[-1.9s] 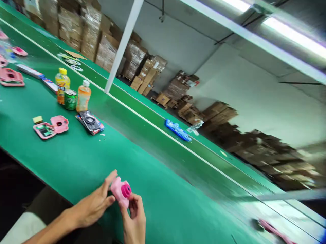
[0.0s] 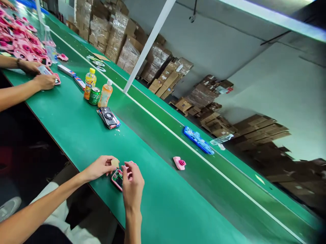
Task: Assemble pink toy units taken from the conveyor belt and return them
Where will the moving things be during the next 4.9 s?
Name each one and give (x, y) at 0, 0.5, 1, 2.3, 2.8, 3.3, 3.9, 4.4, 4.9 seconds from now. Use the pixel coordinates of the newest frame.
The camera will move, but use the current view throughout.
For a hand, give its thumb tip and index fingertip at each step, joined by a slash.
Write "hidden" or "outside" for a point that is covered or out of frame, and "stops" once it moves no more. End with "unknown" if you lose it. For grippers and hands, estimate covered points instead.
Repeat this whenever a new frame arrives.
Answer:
pink toy camera: (120, 178) (120, 176) (116, 181) (121, 170) (123, 171) (125, 170) (122, 172) stops
small yellow backing paper: (115, 163) (111, 164) (109, 166) (103, 177) hidden hidden hidden hidden hidden
left hand: (120, 167)/(117, 165) (115, 167)/(116, 167) (112, 170)/(114, 171) (112, 152)/(114, 151) (116, 166)/(114, 159) (115, 180)/(123, 177) (113, 174)/(119, 167) (112, 170)/(114, 174) (109, 182)/(117, 176)
right hand: (126, 166)/(125, 163) (115, 161)/(112, 163) (115, 164)/(114, 168) (108, 179)/(103, 177) unknown

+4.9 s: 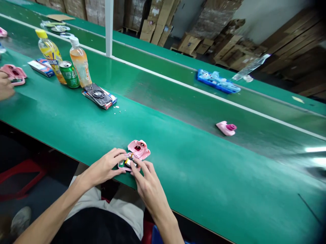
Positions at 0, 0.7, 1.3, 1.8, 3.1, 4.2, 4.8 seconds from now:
pink toy camera: (134, 157) (135, 157) (126, 135) (129, 132) (143, 151) (173, 103) (171, 101)
left hand: (126, 169)/(131, 160) (126, 168)/(130, 165) (105, 135)/(116, 126) (113, 125)/(125, 118) (136, 148)/(137, 141) (113, 146)/(116, 147) unknown
right hand: (137, 172)/(127, 161) (121, 138)/(137, 140) (130, 130)/(122, 121) (137, 124)/(136, 134) (149, 154)/(148, 152) (170, 106)/(179, 102) (169, 105)/(175, 101)

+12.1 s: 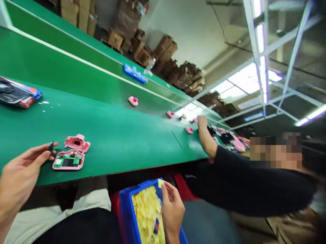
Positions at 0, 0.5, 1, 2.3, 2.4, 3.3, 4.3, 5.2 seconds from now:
pink toy camera: (72, 153) (47, 162) (41, 164) (51, 149) (51, 150) (53, 151) hidden (11, 130)
left hand: (52, 146)/(50, 143) (63, 165)/(67, 156) (60, 163)/(67, 148) (62, 157)/(67, 158) (62, 158)/(67, 157) (64, 166)/(70, 158) (12, 135)/(41, 116) (35, 121)/(42, 114)
right hand: (159, 182)/(159, 181) (120, 168)/(117, 160) (78, 162)/(67, 160) (75, 165)/(67, 161) (74, 165)/(66, 162) (87, 157)/(82, 157) (28, 133)/(11, 132) (68, 123)/(65, 124)

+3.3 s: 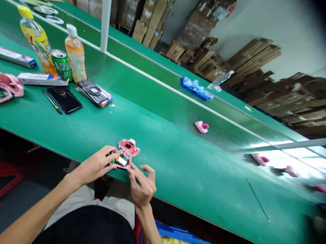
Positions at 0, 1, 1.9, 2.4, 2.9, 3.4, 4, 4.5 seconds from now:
pink toy camera: (125, 154) (127, 153) (133, 134) (131, 137) (137, 126) (157, 100) (164, 104) (164, 104)
pink toy camera: (9, 87) (9, 87) (9, 87) (9, 87) (9, 87) (38, 109) (133, 152) (131, 164)
left hand: (116, 164)/(121, 159) (112, 133)/(122, 121) (121, 125)/(120, 118) (126, 126)/(125, 123) (94, 136)/(88, 118) (50, 114)/(52, 103) (145, 160)/(146, 143) (121, 149)/(121, 145)
right hand: (136, 166)/(131, 164) (127, 138)/(115, 133) (140, 133)/(133, 131) (142, 141)/(145, 141) (144, 132)/(147, 130) (155, 102)/(158, 104) (145, 155)/(143, 151) (126, 144)/(126, 137)

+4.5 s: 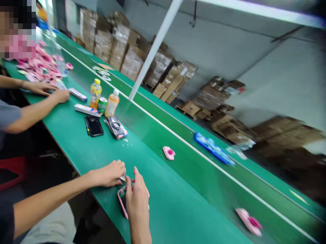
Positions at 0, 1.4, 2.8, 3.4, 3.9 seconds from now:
pink toy camera: (127, 197) (118, 192) (126, 186) (121, 184) (122, 183)
left hand: (121, 182)/(122, 177) (119, 177)/(117, 185) (119, 195)/(127, 191) (116, 197)/(125, 180) (116, 182)/(118, 186)
right hand: (128, 177)/(129, 170) (121, 171)/(118, 174) unknown

